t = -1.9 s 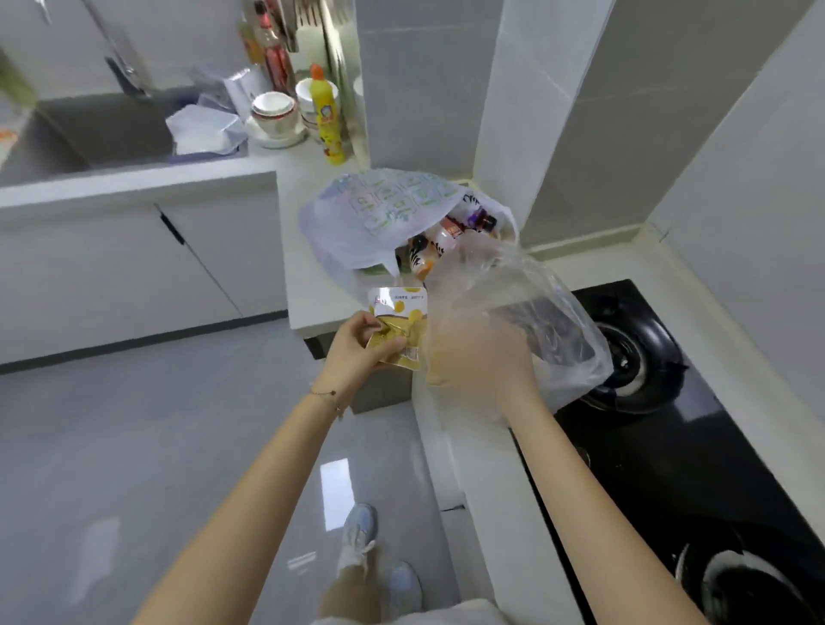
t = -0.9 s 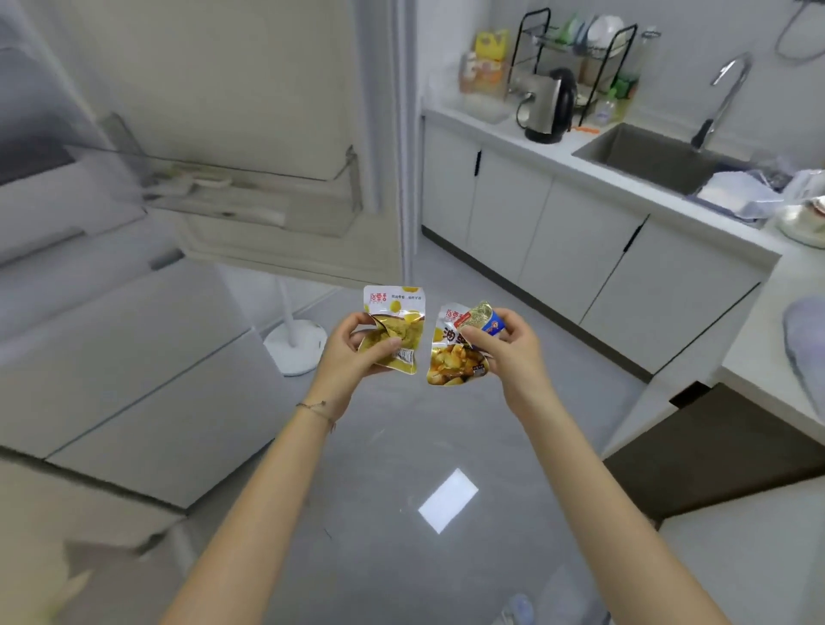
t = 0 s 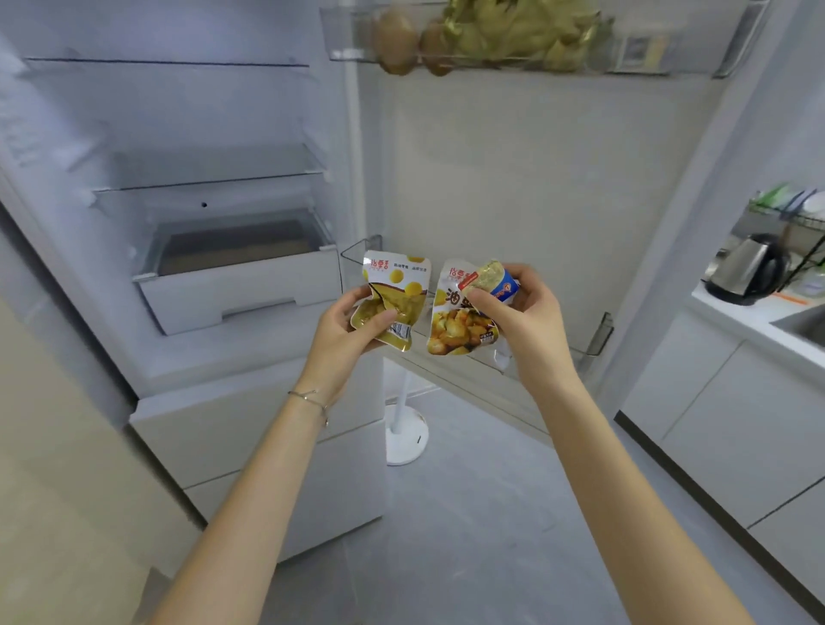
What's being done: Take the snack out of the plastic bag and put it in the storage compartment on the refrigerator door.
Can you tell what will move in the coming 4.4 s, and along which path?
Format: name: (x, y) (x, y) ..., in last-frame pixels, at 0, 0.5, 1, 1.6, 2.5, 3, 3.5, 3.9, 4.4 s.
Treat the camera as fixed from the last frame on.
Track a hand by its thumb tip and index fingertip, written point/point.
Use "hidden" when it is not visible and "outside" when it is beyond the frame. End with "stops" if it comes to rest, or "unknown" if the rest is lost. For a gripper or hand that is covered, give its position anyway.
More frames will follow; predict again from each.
small yellow snack pouch: (392, 299) (386, 211) (378, 245) (371, 273) (370, 275) hidden hidden hidden hidden
chestnut snack pouch bunched with a small blue packet: (467, 309) (449, 234) (455, 281) (450, 303) (457, 302) (462, 301) hidden hidden hidden
left hand: (394, 311)/(384, 289) (391, 229)/(390, 205) (391, 262)/(398, 249) (400, 273)/(408, 278) (489, 295)/(528, 252) (775, 535)/outside outside unknown
right hand: (467, 294)/(482, 277) (455, 221)/(470, 206) (454, 259)/(467, 253) (434, 293)/(450, 263) (539, 308)/(604, 265) outside unknown

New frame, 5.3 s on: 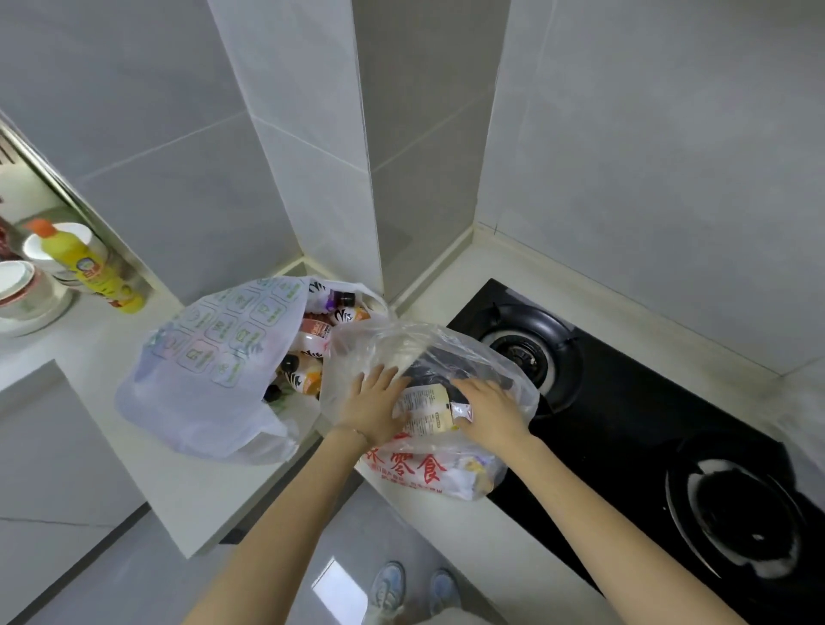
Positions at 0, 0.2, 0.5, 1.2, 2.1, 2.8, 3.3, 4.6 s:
large yellow and white snack packet: (423, 408) (423, 408) (425, 411) (423, 378) (365, 335) (333, 318) (299, 445) hidden
narrow white snack packet with red logo: (460, 412) (460, 412) (457, 411) (438, 409) (415, 416) (432, 348) (405, 424) hidden
left hand: (410, 408)/(409, 371) (407, 416)/(409, 374) (396, 422)/(402, 384) (400, 393)/(408, 374) (364, 353)/(359, 323) (334, 335)/(331, 310) (305, 452)/(273, 425) unknown
right hand: (458, 414)/(453, 372) (456, 417)/(452, 380) (455, 420)/(451, 386) (475, 408)/(464, 382) (431, 415)/(430, 407) (424, 334)/(432, 330) (387, 407)/(392, 399) unknown

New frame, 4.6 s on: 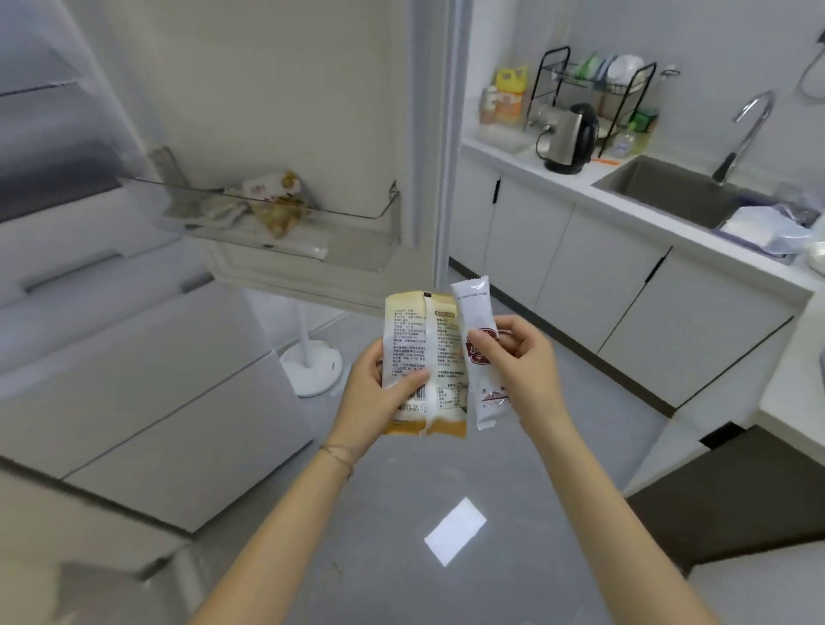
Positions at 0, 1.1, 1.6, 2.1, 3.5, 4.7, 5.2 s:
large yellow and white snack packet: (425, 363) (149, 181) (124, 93) (199, 139) (210, 180) (251, 199) hidden
narrow white snack packet with red logo: (482, 350) (215, 165) (204, 113) (260, 127) (250, 212) (257, 215) hidden
left hand: (427, 370)/(418, 344) (137, 180)/(117, 156) (116, 95)/(105, 70) (191, 138)/(206, 121) (185, 172)/(203, 158) (543, 325)/(569, 267) outside
right hand: (470, 334)/(474, 330) (196, 138)/(201, 135) (200, 92)/(207, 85) (264, 110)/(267, 104) (240, 196)/(238, 193) (580, 343)/(668, 294) outside

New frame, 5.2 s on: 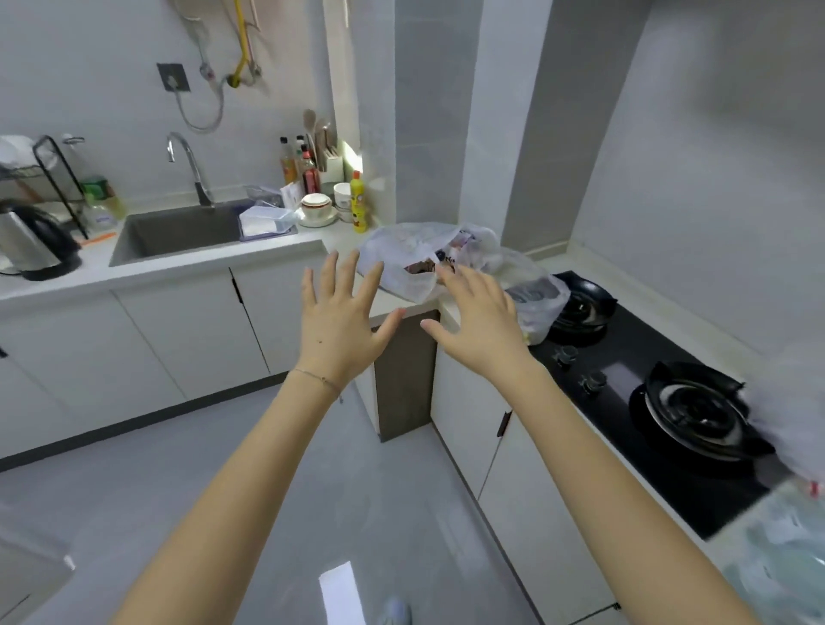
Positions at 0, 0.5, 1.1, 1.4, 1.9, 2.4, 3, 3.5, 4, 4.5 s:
white and gold chestnut snack pouch: hidden hidden hidden hidden hidden (516, 322) (515, 316) (519, 320) (508, 276) (503, 267)
left hand: (398, 308)/(375, 266) (443, 256)/(431, 237) (485, 247)/(482, 236) (499, 251)/(496, 246) (500, 292)/(504, 289) (511, 318)/(517, 315) (507, 305)/(509, 304) (509, 317)/(509, 320) (505, 267)/(502, 270) (507, 258)/(505, 266)
right hand: (424, 316)/(440, 260) (477, 260)/(498, 230) (517, 268)/(534, 251) (522, 267)/(537, 256) (518, 297)/(525, 297) (538, 313)/(537, 312) (532, 321)/(534, 317) (526, 325)/(538, 316) (529, 330)/(535, 321) (513, 321)/(513, 319)

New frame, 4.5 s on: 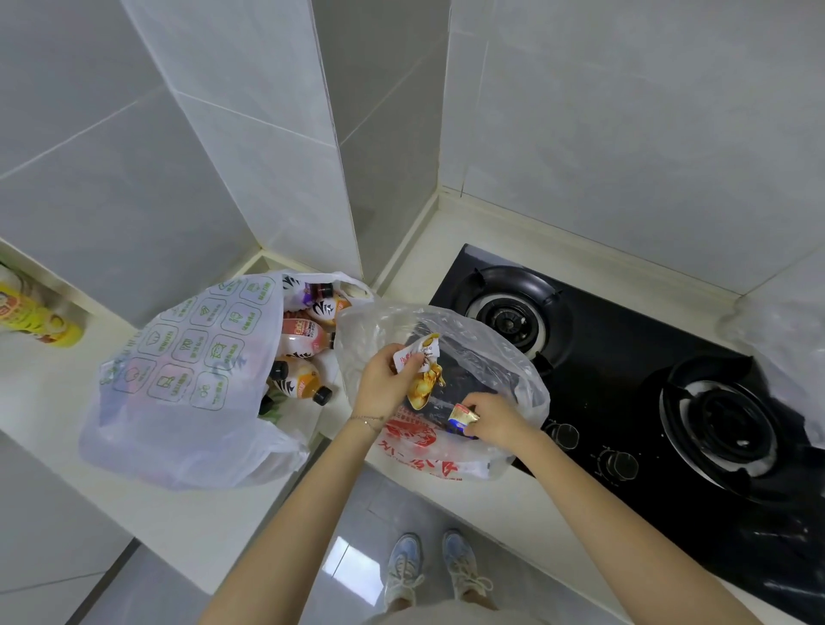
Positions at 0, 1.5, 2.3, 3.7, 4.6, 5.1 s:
white and gold chestnut snack pouch: (420, 370) (395, 376) (281, 541) hidden hidden hidden
small blue and gold packet: (463, 417) (439, 384) (331, 492) hidden hidden hidden
left hand: (418, 350)/(418, 359) (384, 355)/(389, 356) (289, 588)/(285, 572) unknown
right hand: (467, 429)/(462, 417) (433, 390)/(436, 375) (330, 495)/(326, 471) unknown

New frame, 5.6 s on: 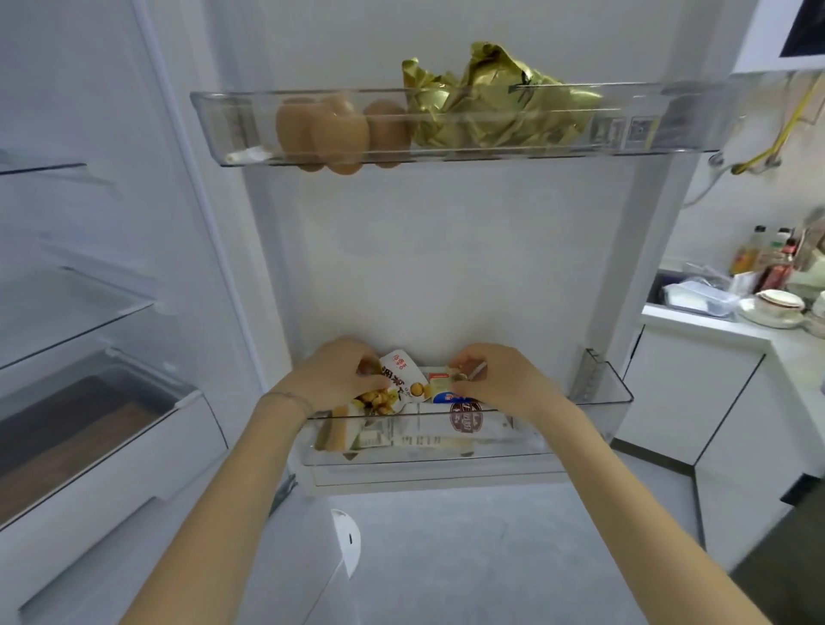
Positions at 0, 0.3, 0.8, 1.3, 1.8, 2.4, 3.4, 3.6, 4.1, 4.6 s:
white and gold chestnut snack pouch: (393, 383) (396, 380) (353, 376) (353, 376) hidden hidden hidden hidden hidden hidden
small blue and gold packet: (447, 387) (450, 387) (470, 395) (470, 395) hidden hidden hidden hidden hidden hidden
left hand: (391, 380)/(380, 374) (393, 379)/(389, 372) (491, 359)/(483, 321) (788, 399)/(771, 333) outside outside outside outside outside outside
right hand: (450, 385)/(448, 369) (449, 384)/(447, 365) (525, 361)/(534, 308) (819, 404)/outside outside outside outside outside outside outside

